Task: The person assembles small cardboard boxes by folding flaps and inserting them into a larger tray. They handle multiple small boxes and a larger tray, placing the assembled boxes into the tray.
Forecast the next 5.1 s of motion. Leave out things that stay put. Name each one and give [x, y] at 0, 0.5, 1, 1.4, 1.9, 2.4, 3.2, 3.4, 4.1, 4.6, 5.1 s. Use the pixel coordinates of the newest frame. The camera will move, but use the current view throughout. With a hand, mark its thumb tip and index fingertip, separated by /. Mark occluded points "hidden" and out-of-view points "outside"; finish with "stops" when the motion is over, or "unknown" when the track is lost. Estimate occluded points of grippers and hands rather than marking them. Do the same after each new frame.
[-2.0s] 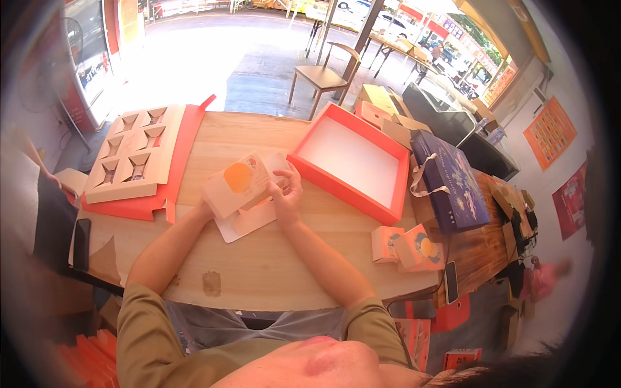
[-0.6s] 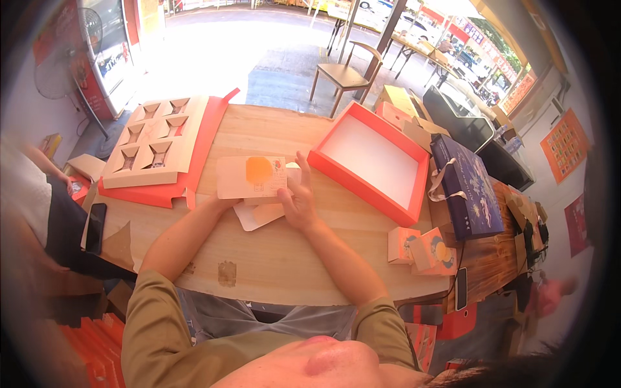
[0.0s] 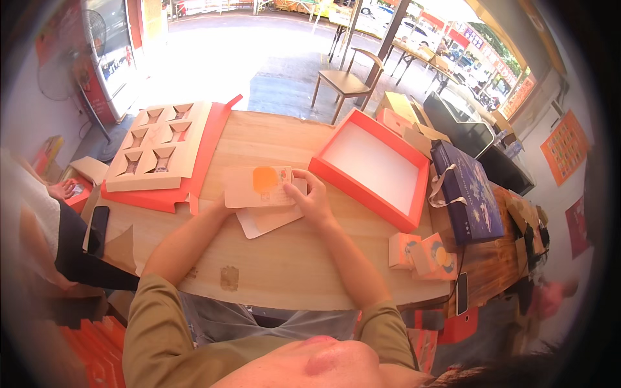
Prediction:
small peach box with moon print: [260, 186] [282, 181] [282, 188] [290, 195] [297, 203] [281, 206] stops
small peach box with moon print: [434, 256] [434, 256] [434, 256] [434, 256] [434, 256] [434, 256] [268, 163] [278, 165] [293, 169] [293, 168] [288, 173]
left hand: [261, 183]/[267, 173] [268, 189]/[271, 183] [257, 170]/[267, 164] [270, 193]/[277, 172] [283, 211]/[285, 201] [377, 262]/[397, 227] [252, 173]/[259, 152] [254, 167]/[268, 161] [277, 177]/[272, 154] [268, 177]/[265, 152] [248, 161]/[247, 147]
right hand: [286, 185]/[290, 171] [301, 176]/[300, 173] [300, 185]/[307, 185] [305, 188]/[315, 190] [282, 179]/[281, 172] [285, 172]/[283, 165] [306, 162]/[284, 159] [286, 173]/[283, 166] [297, 172]/[304, 158] [302, 170]/[305, 158] [303, 175]/[301, 158]

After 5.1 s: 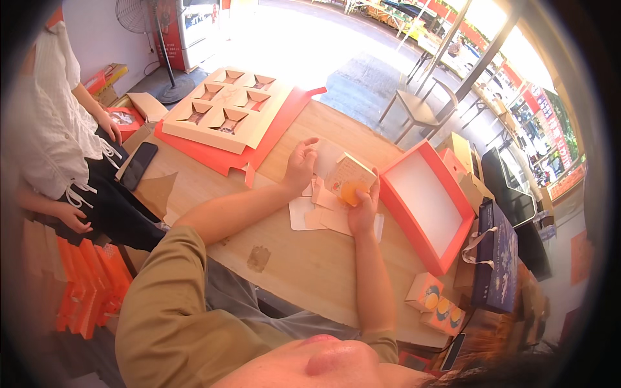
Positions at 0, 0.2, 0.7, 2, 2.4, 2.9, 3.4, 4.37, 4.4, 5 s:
small peach box with moon print: [349, 179] [348, 181] [358, 174] [361, 171] [360, 170] [358, 170] [358, 174] [338, 179] [337, 179] [331, 178]
left hand: [315, 153]/[318, 139] [313, 152]/[322, 143] [320, 152]/[325, 146] [344, 180]/[347, 164] [343, 181]/[341, 169] [341, 174]/[337, 165] [327, 176]/[332, 170] [335, 184]/[333, 168] [334, 183]/[330, 166] [334, 194]/[337, 172]
right hand: [363, 186]/[366, 170] [360, 190]/[362, 173] [361, 191]/[364, 172] [360, 184]/[358, 168] [362, 186]/[359, 173] [361, 182]/[363, 171] [374, 181]/[387, 177] [354, 184]/[354, 179] [352, 184]/[354, 179] [359, 181]/[366, 187]

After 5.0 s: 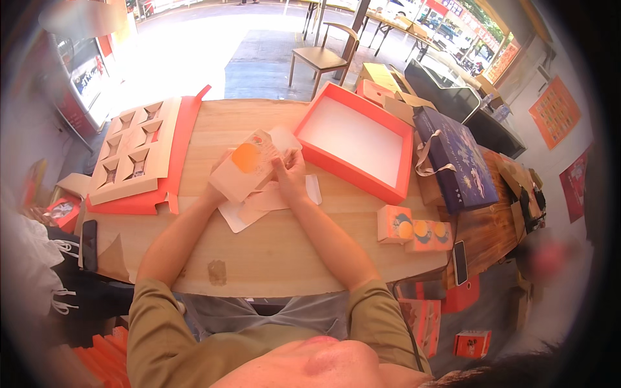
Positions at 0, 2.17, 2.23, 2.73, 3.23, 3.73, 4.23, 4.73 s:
small peach box with moon print: [248, 165] hidden hidden [263, 180] [248, 192] stops
small peach box with moon print: [395, 224] [395, 224] [395, 224] [395, 224] [398, 229] [231, 133] [268, 148] [272, 148]
left hand: [255, 179]/[248, 157] [273, 177]/[271, 175] [273, 177]/[271, 175] [267, 184]/[270, 174] [390, 244]/[399, 209] [218, 146]/[224, 132] [245, 150]/[251, 137] [250, 159]/[248, 131]
right hand: [272, 155]/[283, 157] [275, 152]/[269, 146] [275, 152]/[268, 146] [253, 164]/[246, 157] [258, 162]/[251, 156] [263, 159]/[261, 143] [274, 153]/[272, 142] [276, 154]/[279, 141]

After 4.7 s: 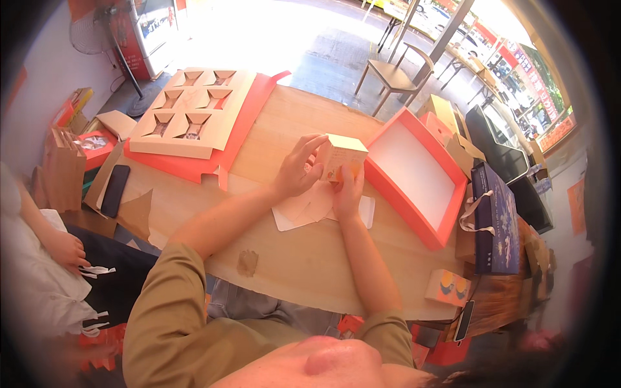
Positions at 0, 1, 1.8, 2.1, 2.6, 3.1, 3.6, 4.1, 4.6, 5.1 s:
small peach box with moon print: [343, 159] [333, 158] [318, 153] [317, 151] [303, 158] [315, 156] [307, 165] [324, 149] [329, 151] [329, 152]
left hand: [318, 163]/[325, 135] [309, 161]/[318, 136] [294, 137]/[305, 129] [294, 134]/[302, 126] [273, 121]/[286, 127] [278, 121]/[289, 127] [269, 123]/[286, 136] [311, 153]/[315, 135] [309, 154]/[306, 135] [309, 155]/[315, 145]
right hand: [344, 166]/[348, 153] [335, 163]/[349, 148] [320, 161]/[338, 146] [326, 156]/[339, 146] [326, 169]/[330, 149] [336, 166]/[339, 150] [313, 178]/[324, 156] [324, 165]/[332, 152] [324, 166]/[332, 150] [320, 168]/[328, 156]

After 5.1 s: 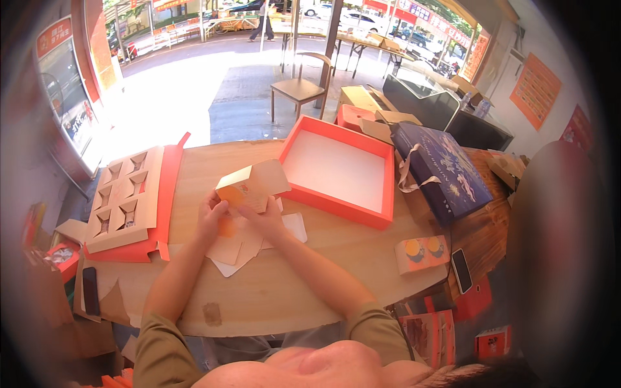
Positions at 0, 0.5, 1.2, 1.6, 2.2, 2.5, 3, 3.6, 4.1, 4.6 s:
small peach box with moon print: [244, 190] [245, 187] [253, 186] [245, 194] [242, 195] [240, 200] [237, 201] [235, 202] [235, 208] [235, 209]
left hand: [226, 200]/[230, 189] [230, 196]/[230, 189] [219, 209]/[230, 203] [241, 219]/[243, 211] [247, 212]/[242, 195] [246, 215]/[243, 191] [243, 213]/[240, 189] [236, 213]/[234, 191] [236, 210]/[237, 191] [243, 214]/[243, 194]
right hand: [240, 207]/[244, 194] [244, 202]/[248, 189] [259, 191]/[257, 181] [253, 196]/[247, 188] [249, 198]/[246, 189] [249, 201]/[247, 189] [249, 200]/[254, 183] [252, 199]/[252, 191] [251, 204]/[248, 188] [248, 206]/[244, 192]

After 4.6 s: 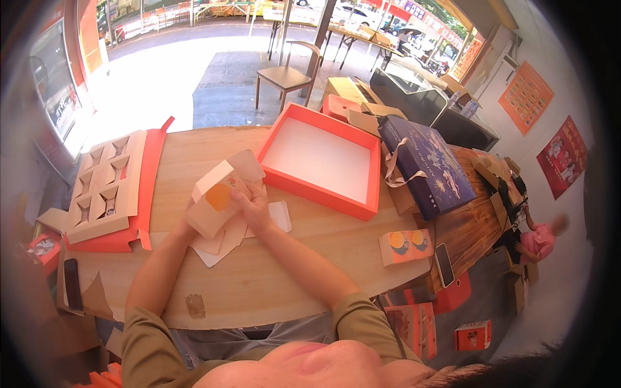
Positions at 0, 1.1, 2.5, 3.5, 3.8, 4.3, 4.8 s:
small peach box with moon print: [218, 197] [214, 191] [222, 205] [228, 227] stops
small peach box with moon print: [395, 247] [395, 247] [395, 247] [395, 247] [397, 245] [238, 166] [236, 188]
left hand: [226, 202]/[227, 181] [220, 198]/[211, 174] [220, 200]/[221, 184] [346, 261]/[356, 237] [388, 266]/[403, 235] [233, 197]/[215, 161] [216, 197]/[226, 172]
right hand: [232, 193]/[227, 179] [235, 189]/[236, 174] [229, 203]/[222, 189] [228, 194]/[222, 181] [224, 196]/[219, 181] [234, 189]/[224, 175] [255, 181]/[232, 175]

